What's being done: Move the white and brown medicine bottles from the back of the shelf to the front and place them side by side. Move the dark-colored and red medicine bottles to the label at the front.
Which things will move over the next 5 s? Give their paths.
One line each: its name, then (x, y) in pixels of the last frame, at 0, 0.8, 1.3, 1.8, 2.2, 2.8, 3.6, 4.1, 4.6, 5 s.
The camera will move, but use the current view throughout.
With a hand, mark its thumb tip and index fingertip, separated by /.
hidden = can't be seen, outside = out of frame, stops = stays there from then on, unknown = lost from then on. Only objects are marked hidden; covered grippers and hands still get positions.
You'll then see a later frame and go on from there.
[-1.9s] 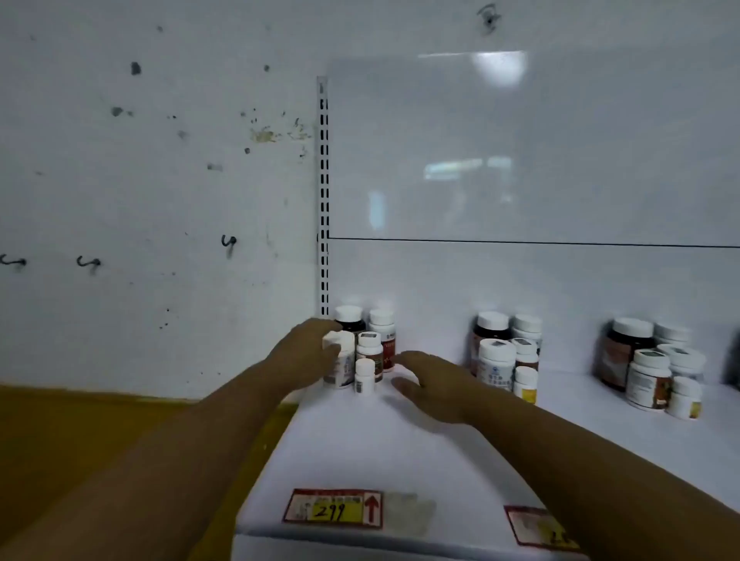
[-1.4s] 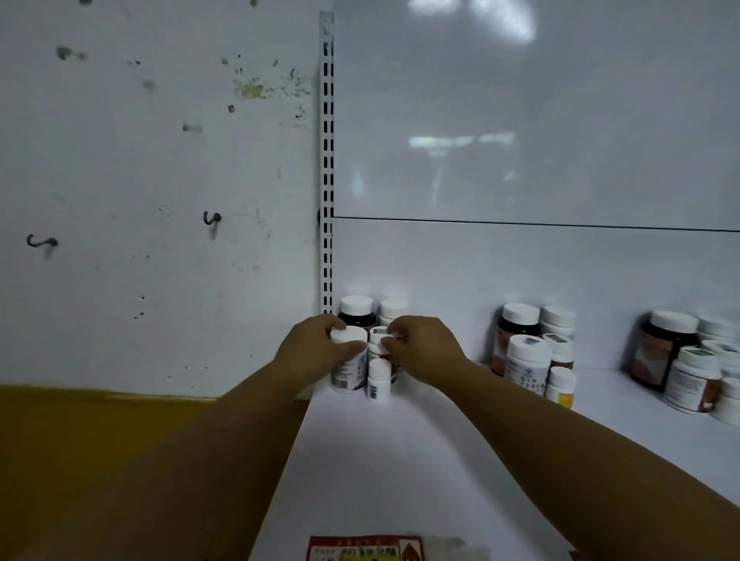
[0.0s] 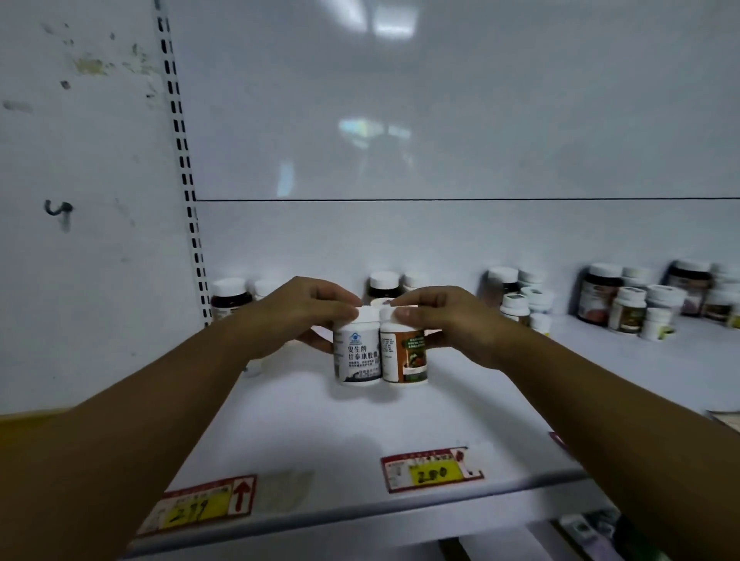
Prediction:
white medicine bottle with blue logo: (357, 346) (520, 339) (579, 287) outside outside (739, 359) stops
brown-label medicine bottle: (404, 346) (544, 390) (546, 398) stops
dark bottle with pink label: (230, 301) (230, 301) (230, 301) (230, 301) (230, 301) (230, 301) (232, 314) (221, 273) (317, 306) (373, 350)
red-label white bottle: (266, 289) (266, 289) (266, 289) (266, 289) (266, 289) (266, 289) (269, 310) (277, 301) (367, 303) (425, 344)
left hand: (351, 312)/(364, 311) (488, 307)/(499, 300) (530, 260)/(546, 252) (708, 317)/(702, 304) (715, 349)/(706, 332) (487, 293)/(461, 291) (234, 288)/(222, 266) (218, 243)/(202, 234) (324, 260)/(321, 253) (385, 302)/(374, 291)
right hand: (393, 312)/(387, 307) (539, 375)/(529, 353) (595, 332)/(559, 306) (715, 334)/(684, 314) (718, 368)/(682, 341) (522, 294)/(492, 264) (272, 298)/(277, 269) (272, 266)/(285, 269) (355, 259)/(367, 267) (410, 304)/(408, 307)

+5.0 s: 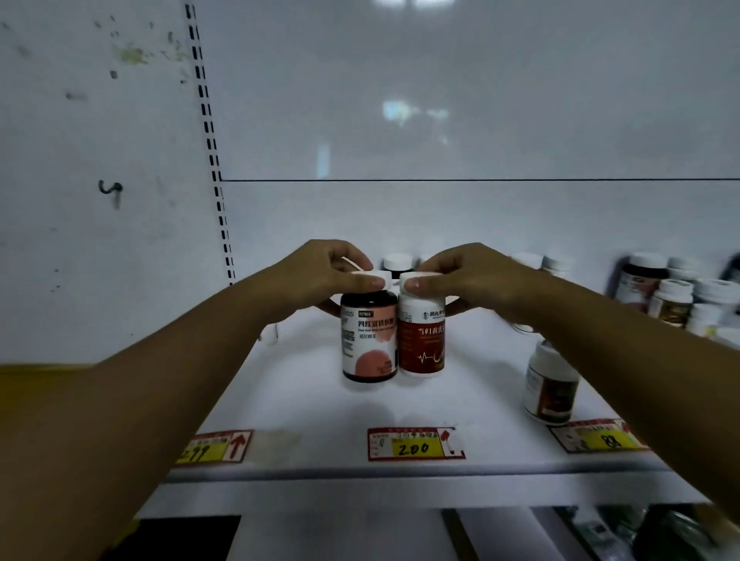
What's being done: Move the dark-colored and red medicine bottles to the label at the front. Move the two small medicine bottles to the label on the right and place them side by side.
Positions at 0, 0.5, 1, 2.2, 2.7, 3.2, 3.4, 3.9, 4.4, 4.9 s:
dark bottle with pink label: (369, 327) (384, 364) (391, 374) (180, 372) stops
red-label white bottle: (422, 325) (444, 349) (468, 357) (317, 367) (352, 360) (379, 370) stops
small yellow-label bottle: (269, 333) (269, 333) (269, 333) (269, 333) (269, 333) (269, 333) (269, 333) (267, 326) (288, 304) (332, 240)
small yellow-label bottle: (422, 320) (422, 320) (422, 320) (422, 320) (422, 320) (422, 320) (422, 320) (422, 320) (421, 318) (431, 285)
left hand: (382, 281)/(374, 270) (391, 316)/(382, 299) (395, 335)/(389, 310) (176, 331)/(190, 311) (195, 285)/(201, 284) (273, 285)/(273, 280) (265, 278)/(267, 270) (274, 313)/(273, 298) (276, 299)/(286, 291) (321, 232)/(345, 222)
right hand: (405, 284)/(407, 287) (425, 307)/(422, 301) (445, 313)/(441, 303) (288, 327)/(317, 314) (316, 330)/(351, 312) (344, 344)/(379, 324) (331, 271)/(362, 276) (332, 272)/(346, 280) (412, 301)/(422, 298) (426, 270)/(430, 268)

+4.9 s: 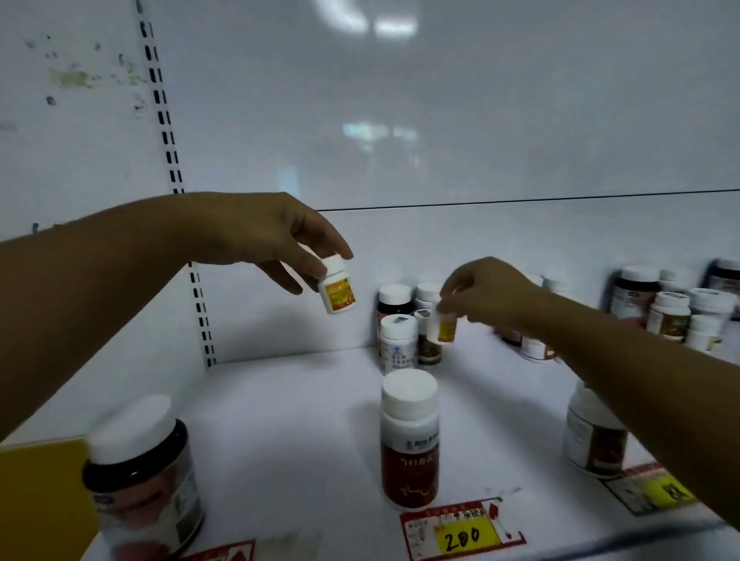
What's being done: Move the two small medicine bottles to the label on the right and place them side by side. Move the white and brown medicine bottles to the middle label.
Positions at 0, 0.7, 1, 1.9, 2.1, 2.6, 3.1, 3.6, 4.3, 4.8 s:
small yellow-label bottle: (335, 285) outside outside outside stops
small yellow-label bottle: (443, 323) outside outside outside stops
white medicine bottle with blue logo: (399, 342) (399, 342) (399, 342) (399, 342) (399, 342) (399, 342) (399, 342) (403, 346) (452, 313) (601, 302)
brown-label medicine bottle: (427, 340) (427, 340) (427, 340) (427, 340) (427, 340) (427, 340) (427, 340) (427, 339) (483, 311) (636, 299)
left hand: (320, 275)/(348, 263) outside outside outside outside (705, 273)/(626, 269) (452, 307)/(420, 297) (408, 340)/(393, 313) (466, 272)/(448, 266) (618, 257)/(594, 255)
right hand: (437, 307)/(440, 304) outside outside outside outside outside/(683, 277) (515, 331)/(484, 302) (440, 324)/(423, 314) (481, 283)/(480, 278) (641, 263)/(623, 254)

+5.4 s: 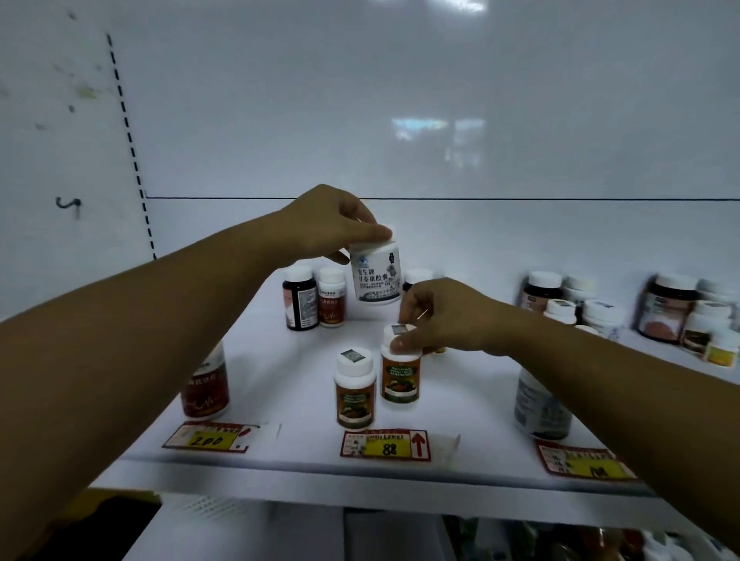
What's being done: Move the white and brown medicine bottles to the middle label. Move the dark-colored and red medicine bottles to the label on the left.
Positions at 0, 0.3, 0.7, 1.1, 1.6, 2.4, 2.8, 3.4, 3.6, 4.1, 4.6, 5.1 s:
white medicine bottle with blue logo: (376, 266) (375, 272) (414, 273) (575, 287) (620, 373) (609, 402) stops
brown-label medicine bottle: (400, 363) (399, 383) (400, 390) stops
dark bottle with pink label: (301, 298) (301, 298) (301, 298) (301, 298) (301, 298) (301, 298) (301, 298) (293, 299) (288, 282) (255, 263) (196, 266) (119, 308)
red-label white bottle: (332, 296) (332, 296) (332, 296) (332, 296) (332, 296) (332, 296) (332, 296) (325, 297) (327, 289) (287, 311) (254, 370) (258, 379)
left hand: (389, 231)/(377, 232) (387, 236)/(376, 236) (431, 239)/(418, 241) (605, 250)/(570, 245) (563, 357)/(568, 339) (379, 246)/(377, 249) (298, 269)/(302, 258) (299, 282)/(308, 272) (300, 257)/(301, 255) (272, 220)/(257, 226) (217, 222)/(205, 222) (152, 259)/(144, 268)
right hand: (390, 346)/(400, 325) (388, 366)/(401, 340) (445, 282)/(447, 254) (582, 275)/(568, 246) (638, 379)/(615, 339) (457, 280)/(449, 260) (336, 281)/(338, 261) (316, 279)/(328, 271) (315, 265)/(326, 258) (271, 273)/(281, 273) (234, 344)/(252, 331) (133, 284)/(176, 251)

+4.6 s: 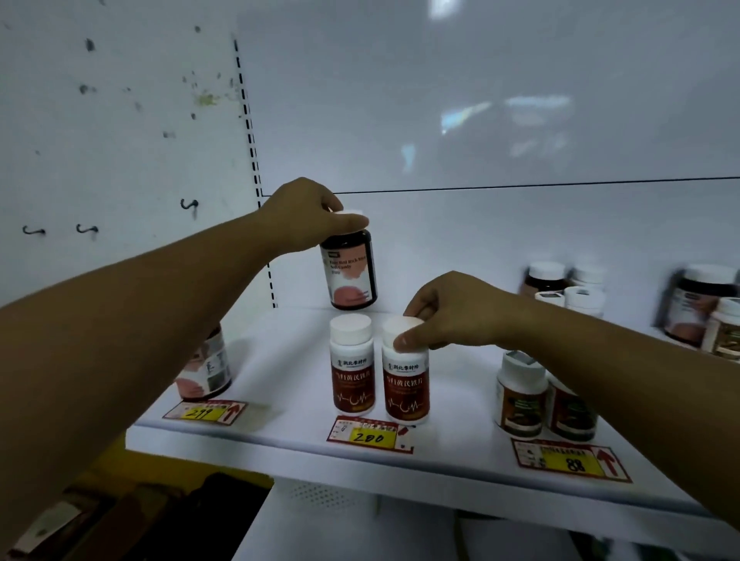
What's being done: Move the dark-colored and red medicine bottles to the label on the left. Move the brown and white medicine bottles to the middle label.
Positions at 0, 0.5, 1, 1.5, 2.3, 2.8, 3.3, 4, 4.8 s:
dark bottle with pink label: (348, 261) (287, 303) (249, 349) (250, 359) stops
brown-label medicine bottle: (546, 326) (546, 326) (546, 326) (546, 326) (546, 326) (542, 315) (524, 300) (516, 350) (510, 351)
white medicine bottle with blue logo: (590, 314) (590, 314) (590, 314) (590, 314) (590, 314) (585, 315) (580, 289) (583, 324) (710, 350)
left hand: (367, 217)/(345, 217) (309, 256)/(293, 264) (260, 310)/(250, 304) (296, 282)/(288, 272) (562, 299)/(554, 279) (552, 297)/(545, 285) (521, 280)/(530, 267) (536, 341)/(527, 336) (621, 315)/(606, 315)
right hand: (394, 342)/(402, 329) (300, 280)/(323, 247) (232, 324)/(261, 310) (274, 298)/(299, 266) (616, 304)/(596, 284) (571, 300)/(586, 291) (576, 253)/(587, 261) (577, 300)/(587, 298) (711, 329)/(705, 315)

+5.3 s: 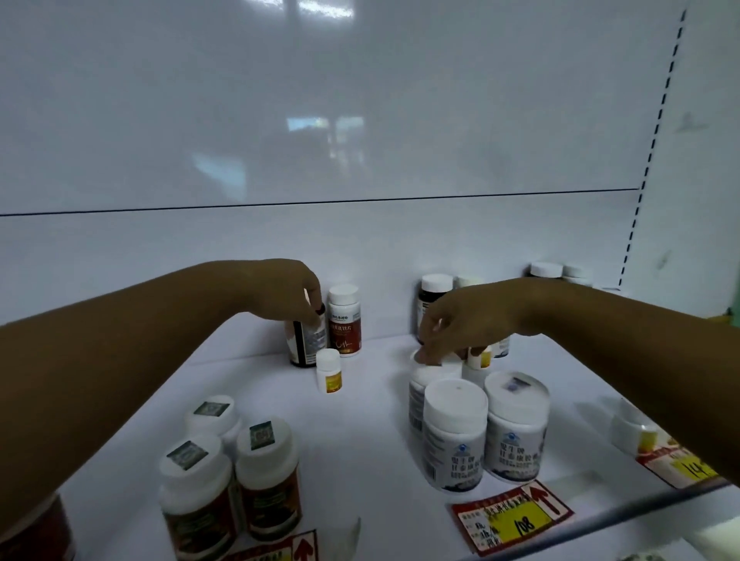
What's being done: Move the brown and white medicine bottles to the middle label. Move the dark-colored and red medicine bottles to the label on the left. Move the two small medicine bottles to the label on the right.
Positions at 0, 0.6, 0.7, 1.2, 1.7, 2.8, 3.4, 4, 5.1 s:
dark bottle with pink label: (306, 335) (301, 342) (302, 343) (184, 302) (30, 330) outside outside hidden hidden
red-label white bottle: (345, 319) (342, 318) (341, 319) (216, 293) outside outside outside outside hidden
left hand: (321, 320)/(316, 311) (304, 313)/(310, 294) (307, 311)/(307, 293) (147, 268)/(164, 252) outside outside outside (116, 288)/(136, 275) (339, 359)/(347, 347)
right hand: (412, 356)/(424, 350) (326, 303)/(338, 287) (325, 300)/(336, 285) (207, 248)/(215, 239) outside outside outside (160, 320)/(166, 279) (483, 343)/(463, 331)

